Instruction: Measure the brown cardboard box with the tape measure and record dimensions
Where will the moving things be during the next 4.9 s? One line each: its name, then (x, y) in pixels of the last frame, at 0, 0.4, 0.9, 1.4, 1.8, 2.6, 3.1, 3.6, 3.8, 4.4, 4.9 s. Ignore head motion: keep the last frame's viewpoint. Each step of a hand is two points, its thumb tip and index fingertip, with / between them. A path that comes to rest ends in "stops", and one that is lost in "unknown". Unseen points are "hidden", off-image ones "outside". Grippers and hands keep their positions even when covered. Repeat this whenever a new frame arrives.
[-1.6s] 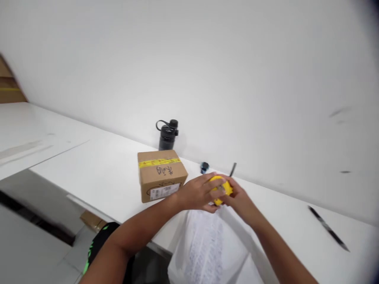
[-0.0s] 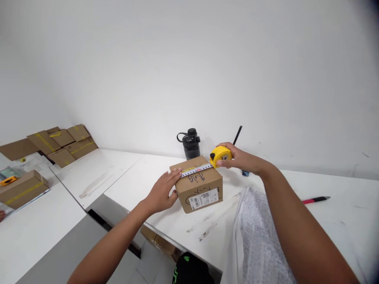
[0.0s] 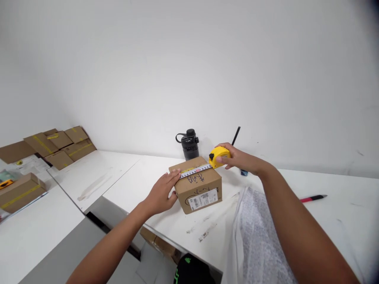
brown cardboard box with yellow tape: (198, 185) (192, 185) (188, 191) (196, 177) (202, 172) (195, 170) (191, 190) (198, 192) (198, 192) (160, 203) (136, 227)
yellow tape measure: (220, 156) (219, 157) (208, 173) hidden hidden hidden (203, 178) (196, 165) (190, 164) (192, 162) (154, 185)
left hand: (173, 191)/(181, 173) (168, 184)/(179, 175) (173, 159)/(174, 159) (181, 165)/(182, 167) (190, 158)/(186, 165) (187, 160)/(184, 165) (183, 158)/(180, 166) (186, 154)/(185, 164) (186, 154)/(188, 162) (146, 185)/(166, 187) (156, 201)/(155, 184)
right hand: (215, 160)/(214, 150) (214, 163)/(218, 153) (202, 172)/(199, 160) (195, 190)/(195, 188) (191, 192)/(189, 187) (191, 189)/(187, 182) (200, 173)/(194, 171) (194, 165)/(191, 159) (189, 164)/(186, 156) (194, 151)/(196, 137) (153, 191)/(149, 168)

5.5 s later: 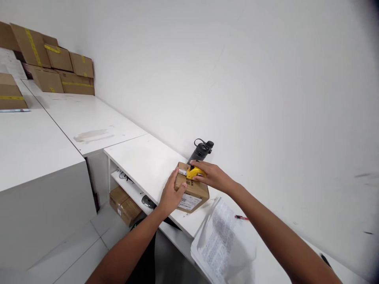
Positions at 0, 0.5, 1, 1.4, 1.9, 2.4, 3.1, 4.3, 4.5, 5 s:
brown cardboard box with yellow tape: (192, 190) (190, 189) (188, 189) (189, 188) (190, 186) (187, 183) (186, 184) (185, 177) stops
yellow tape measure: (195, 173) (216, 182) (216, 183) (218, 183) (220, 182) (218, 177) (215, 174) (235, 210) stops
red and black pen: (241, 218) (241, 218) (241, 218) (241, 218) (241, 218) hidden hidden (263, 227) stops
left hand: (183, 184)/(177, 169) (181, 183)/(177, 168) (182, 182)/(177, 168) (183, 182)/(179, 168) (186, 180)/(181, 166) (187, 179)/(181, 165) (188, 177)/(184, 164) (239, 206)/(232, 200) (240, 207)/(233, 201) (240, 206)/(237, 201)
right hand: (194, 178)/(188, 164) (216, 185)/(211, 174) (216, 187)/(210, 176) (217, 187)/(211, 177) (219, 187)/(213, 178) (220, 185)/(213, 175) (215, 181)/(211, 171) (261, 214)/(255, 216) (259, 212)/(249, 214) (255, 213)/(253, 222)

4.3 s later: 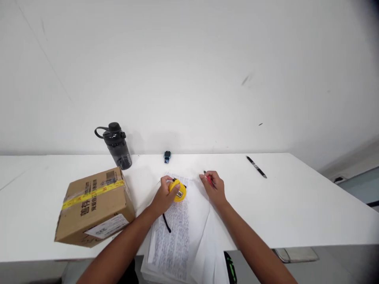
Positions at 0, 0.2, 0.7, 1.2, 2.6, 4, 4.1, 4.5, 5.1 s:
yellow tape measure: (178, 191) (180, 191) (180, 191) (176, 189) (176, 189) (168, 184) (171, 185) (172, 183) (181, 192)
red and black pen: (209, 179) (206, 181) (208, 182) (208, 180) (208, 180) (200, 181) stops
left hand: (178, 185)/(173, 181) (179, 185)/(174, 181) (179, 185)/(177, 177) (175, 182)/(175, 174) (175, 182)/(174, 171) (163, 182)/(162, 168) (167, 182)/(166, 169) (165, 178)/(164, 178) (106, 212)/(87, 228)
right hand: (200, 175)/(198, 177) (196, 175)/(192, 181) (196, 177)/(198, 185) (196, 176)/(198, 185) (198, 176)/(202, 185) (168, 195)/(168, 174) (170, 193)/(171, 173) (180, 187)/(172, 176) (186, 187)/(177, 179)

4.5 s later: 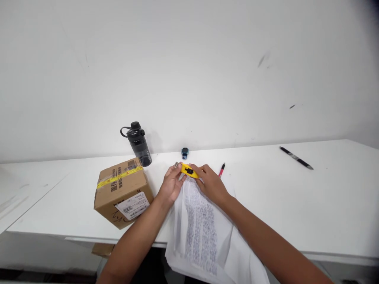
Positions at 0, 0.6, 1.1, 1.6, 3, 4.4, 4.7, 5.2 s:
brown cardboard box with yellow tape: (123, 192) (123, 192) (122, 202) (124, 199) (146, 190) (110, 219) (92, 230) (109, 205)
yellow tape measure: (189, 171) (198, 176) (200, 169) (193, 171) (185, 176) (170, 182) (163, 196) (126, 221)
left hand: (181, 165)/(181, 167) (128, 177)/(115, 192) (100, 181)/(94, 192) (103, 181)/(101, 187) (139, 163)/(135, 158) (94, 187)/(89, 196) (77, 166)/(81, 174) (115, 155)/(115, 160)
right hand: (198, 177)/(189, 165) (205, 177)/(195, 169) (209, 173)/(204, 161) (206, 177)/(201, 164) (191, 186)/(193, 165) (181, 188)/(176, 175) (168, 221)/(168, 194) (108, 257)/(121, 234)

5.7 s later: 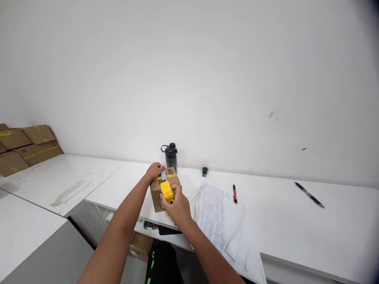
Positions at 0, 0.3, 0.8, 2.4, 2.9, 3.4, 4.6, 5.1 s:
brown cardboard box with yellow tape: (162, 191) (162, 190) (161, 191) (160, 204) (163, 214) (160, 205) (160, 205) (166, 209)
yellow tape measure: (167, 191) (168, 192) (169, 197) (201, 218) (186, 197) (174, 209) (266, 214) (195, 200)
left hand: (165, 166)/(162, 170) (166, 167)/(163, 171) (163, 164)/(162, 173) (152, 176)/(155, 186) (144, 179)/(148, 183) (162, 210)/(161, 201) (133, 190)/(125, 199) (156, 190)/(157, 192)
right hand: (163, 196)/(170, 188) (163, 197)/(170, 186) (159, 206)/(166, 187) (198, 217)/(201, 201) (177, 198)/(188, 185) (168, 216)/(178, 203) (266, 219)/(273, 201) (193, 207)/(198, 191)

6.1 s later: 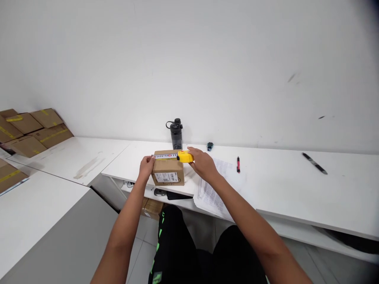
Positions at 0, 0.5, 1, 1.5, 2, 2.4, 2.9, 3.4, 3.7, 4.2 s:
brown cardboard box with yellow tape: (168, 168) (169, 169) (168, 171) (168, 160) stops
yellow tape measure: (185, 157) (187, 159) (168, 163) (196, 211) (219, 235) (215, 232) (228, 228) (219, 163) stops
red and black pen: (238, 165) (238, 165) (238, 165) (238, 165) (238, 165) (238, 165) (238, 165) (238, 165) (241, 163) (246, 161)
left hand: (156, 157)/(154, 158) (157, 157)/(156, 156) (158, 159)/(159, 157) (194, 221)/(195, 195) (181, 186)/(183, 182) (183, 185)/(185, 184) (216, 218)/(215, 205) (217, 153)/(218, 157) (221, 154)/(214, 156) (219, 155)/(220, 155)
right hand: (191, 160)/(187, 153) (191, 163)/(187, 155) (177, 165)/(171, 160) (192, 218)/(199, 205) (214, 238)/(225, 231) (211, 237)/(219, 228) (228, 230)/(229, 224) (244, 168)/(240, 166) (237, 155)/(238, 149) (237, 153)/(234, 154)

